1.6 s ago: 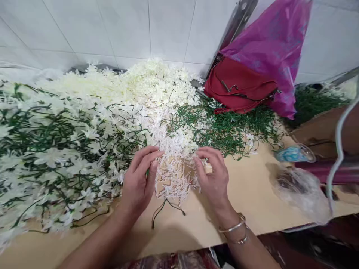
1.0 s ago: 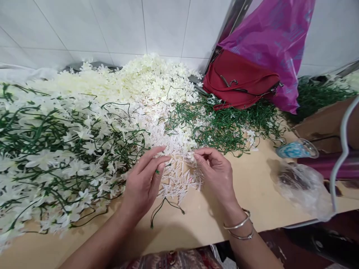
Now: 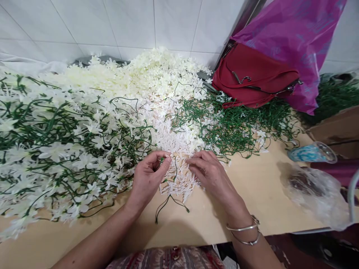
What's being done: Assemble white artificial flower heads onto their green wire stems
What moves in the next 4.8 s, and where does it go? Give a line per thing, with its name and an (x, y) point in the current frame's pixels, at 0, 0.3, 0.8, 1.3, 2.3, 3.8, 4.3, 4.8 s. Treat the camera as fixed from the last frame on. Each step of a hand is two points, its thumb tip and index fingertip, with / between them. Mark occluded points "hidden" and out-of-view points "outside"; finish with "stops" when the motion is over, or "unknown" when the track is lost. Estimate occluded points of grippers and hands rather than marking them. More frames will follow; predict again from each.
green forked wire stem: (173, 167) (174, 169) (175, 172) (178, 175) hidden (177, 172) (174, 173) (173, 172)
white flower head: (169, 156) (173, 157) (178, 159) (182, 161) (196, 158) (194, 164) (186, 168) (186, 169)
left hand: (171, 158)/(170, 158) (173, 159)/(172, 160) (176, 161)/(175, 160) (181, 162)/(183, 165) unknown
right hand: (191, 164)/(185, 164) (195, 159)/(192, 161) (191, 165)/(193, 166) (188, 164)/(184, 166) (198, 157)/(201, 159) (193, 163)/(192, 165) (185, 168)/(187, 169) (183, 169)/(187, 170)

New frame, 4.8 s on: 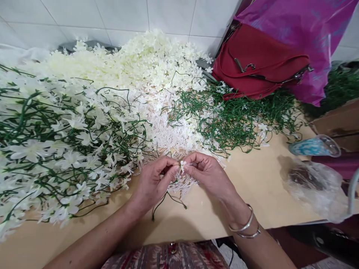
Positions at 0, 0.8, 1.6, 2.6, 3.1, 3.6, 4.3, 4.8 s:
green forked wire stem: (168, 170) (170, 175) (170, 173) (171, 179) (175, 187) stops
white flower head: (183, 166) (185, 166) (184, 165) (174, 151) (194, 191) stops
left hand: (177, 166)/(179, 173) (178, 168)/(177, 176) (177, 169)/(178, 175) (172, 159)/(172, 155) (181, 168)/(189, 163) (200, 136)/(203, 139) (193, 136)/(191, 133) (194, 141)/(197, 142)
right hand: (180, 166)/(184, 167) (183, 166)/(186, 168) (182, 166)/(185, 165) (202, 149)/(196, 148) (216, 143)/(214, 142) (220, 143)/(215, 141) (213, 146)/(210, 145) (214, 147)/(210, 146)

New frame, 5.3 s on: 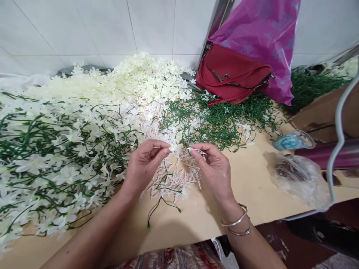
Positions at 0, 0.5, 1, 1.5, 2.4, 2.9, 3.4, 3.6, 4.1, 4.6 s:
white flower head: (173, 148) (177, 155) (178, 160) (178, 157) (166, 153) (177, 157) (173, 156) (176, 158) (182, 158) (179, 156)
left hand: (169, 150)/(170, 148) (170, 157)/(175, 156) (177, 158)/(177, 155) (180, 163)/(181, 155) (169, 153)/(163, 155) (179, 161)/(176, 161) (174, 154)/(173, 153) (175, 157)/(179, 154) (180, 162)/(184, 155) (177, 161)/(180, 155)
right hand: (193, 151)/(192, 148) (184, 157)/(186, 158) (180, 160)/(184, 161) (181, 158)/(184, 159) (184, 155)/(188, 155) (181, 158)/(183, 159) (180, 159)/(179, 162) (181, 159)/(180, 162) (180, 159)/(185, 147) (179, 158)/(182, 151)

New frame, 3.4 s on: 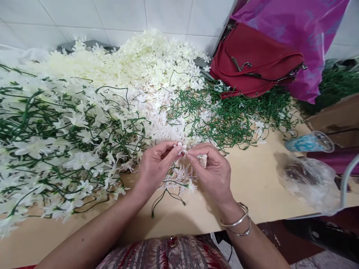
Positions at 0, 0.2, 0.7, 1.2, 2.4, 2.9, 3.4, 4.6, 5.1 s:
green forked wire stem: (172, 182) (172, 182) (172, 182) (172, 182) (172, 182) (172, 182) (171, 180) (168, 174) (169, 176)
white flower head: (191, 187) (191, 187) (191, 187) (191, 187) (191, 187) (191, 187) (186, 188) (188, 180) (188, 187)
white flower head: (182, 149) (185, 151) (192, 151) (188, 150) (208, 146) (208, 146) (202, 148) (180, 167) (177, 165)
left hand: (184, 147)/(183, 146) (185, 150)/(189, 148) (190, 156)/(195, 149) (187, 154)/(190, 148) (183, 154)/(185, 149) (183, 204)/(182, 198) (182, 184)/(183, 170) (175, 166)/(179, 167) (174, 165)/(175, 170)
right hand: (190, 153)/(190, 157) (191, 153)/(190, 156) (190, 152)/(195, 140) (189, 152)/(192, 145) (205, 145)/(209, 146) (204, 146)/(209, 146) (199, 148)/(203, 149) (179, 166)/(183, 165) (177, 165)/(180, 166)

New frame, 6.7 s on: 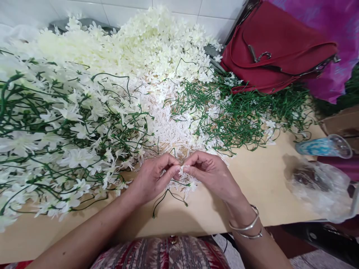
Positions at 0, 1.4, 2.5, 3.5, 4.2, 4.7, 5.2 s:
green forked wire stem: hidden hidden (167, 156) (171, 149) (171, 158) (173, 166) (187, 174)
left hand: (179, 167)/(179, 171) (179, 165)/(179, 171) (137, 151)/(151, 138) (169, 151)/(173, 152) (179, 155)/(179, 156) (182, 163)/(184, 164) (191, 152)/(198, 147)
right hand: (182, 167)/(186, 170) (182, 165)/(186, 166) (183, 165)/(175, 168) (189, 154)/(186, 155) (198, 151)/(197, 151) (207, 145)/(206, 145) (218, 146)/(222, 147)

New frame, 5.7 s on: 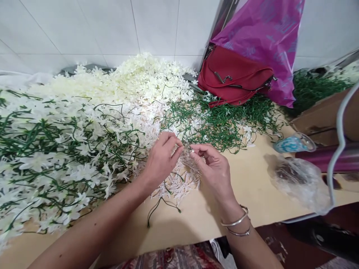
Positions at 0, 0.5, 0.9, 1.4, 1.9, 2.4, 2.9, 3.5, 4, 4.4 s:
white flower head: hidden (184, 148) (178, 144) (179, 152) (184, 155) (182, 153) (185, 154) (184, 154) (187, 153) (198, 149)
left hand: (181, 146)/(182, 147) (182, 149)/(184, 146) (178, 145)/(176, 147) (181, 151)/(180, 153) (183, 154)/(184, 153) (182, 154)/(183, 155) (183, 157)/(187, 156) (184, 154)/(185, 154) (183, 154)/(186, 151) (175, 164)/(178, 164)
right hand: (193, 153)/(192, 149) (201, 147)/(203, 146) (194, 152)/(192, 151) (186, 158)/(187, 161) (189, 156)/(189, 159) (186, 157)/(186, 161) (186, 157)/(188, 159) (185, 155)/(189, 157) (189, 153)/(192, 154) (197, 148)/(201, 151)

